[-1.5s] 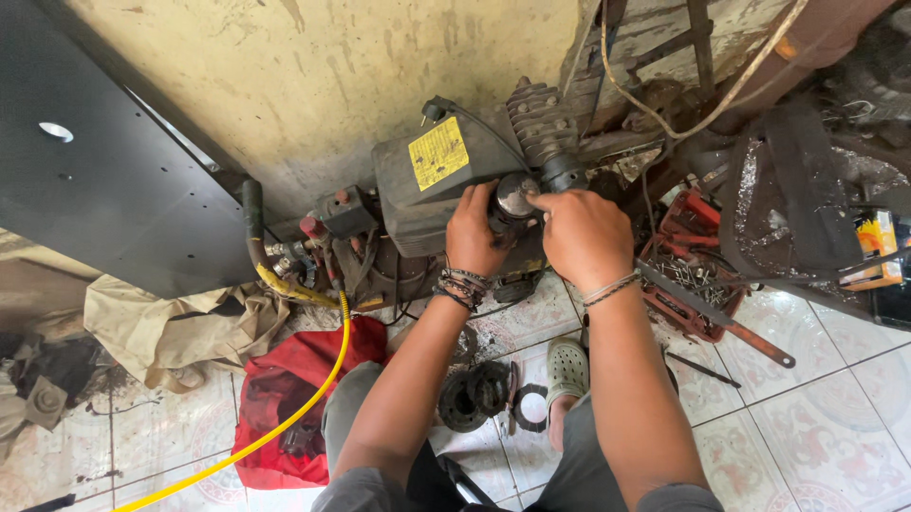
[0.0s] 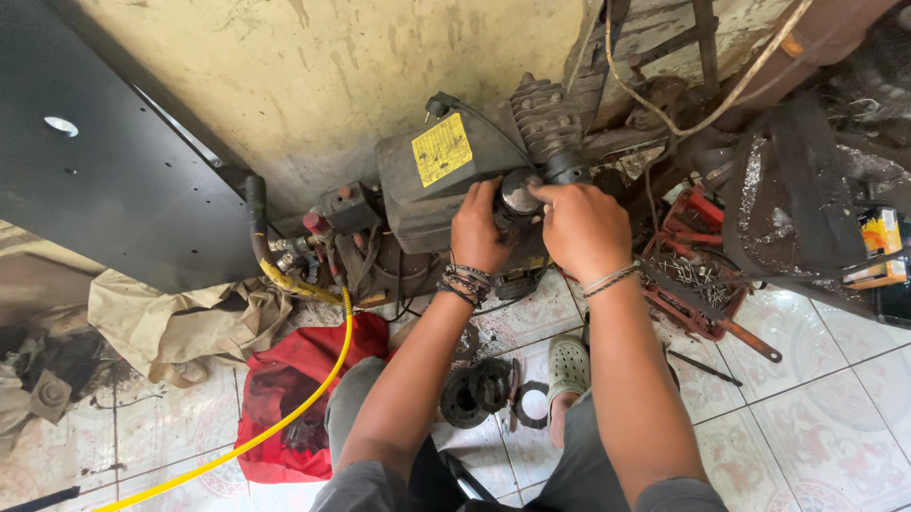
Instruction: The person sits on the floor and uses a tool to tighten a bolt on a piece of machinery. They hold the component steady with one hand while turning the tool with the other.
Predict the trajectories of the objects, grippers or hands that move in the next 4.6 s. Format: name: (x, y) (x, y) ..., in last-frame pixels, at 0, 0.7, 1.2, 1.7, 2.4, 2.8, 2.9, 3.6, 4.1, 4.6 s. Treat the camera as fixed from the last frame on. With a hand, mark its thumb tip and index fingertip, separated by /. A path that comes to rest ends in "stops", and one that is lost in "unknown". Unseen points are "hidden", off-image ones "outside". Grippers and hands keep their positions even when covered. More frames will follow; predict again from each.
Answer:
round black metal component with silver top: (520, 196) (521, 200) (515, 212) (512, 224) (505, 242) (506, 248) (508, 251) (501, 288) (516, 290) (516, 290)
long rusty hacksaw blade: (669, 286) (659, 320) hidden hidden (541, 215) (642, 298) (639, 297) (644, 316) stops
left hand: (522, 222)/(506, 178) (537, 222)/(506, 183) (526, 234)/(501, 189) (526, 244)/(496, 197) (521, 262)/(488, 218) (522, 268)/(492, 222) (522, 270)/(495, 224) (520, 313)/(491, 262) (532, 319)/(508, 266) (531, 315)/(508, 263)
right hand: (551, 210)/(534, 198) (553, 210)/(537, 183) (543, 201)/(538, 172) (562, 217)/(554, 195) (555, 222)/(551, 213) (544, 238)/(543, 227) (540, 242)/(538, 232) (531, 275)/(526, 265) (545, 272)/(544, 260) (541, 279)/(537, 268)

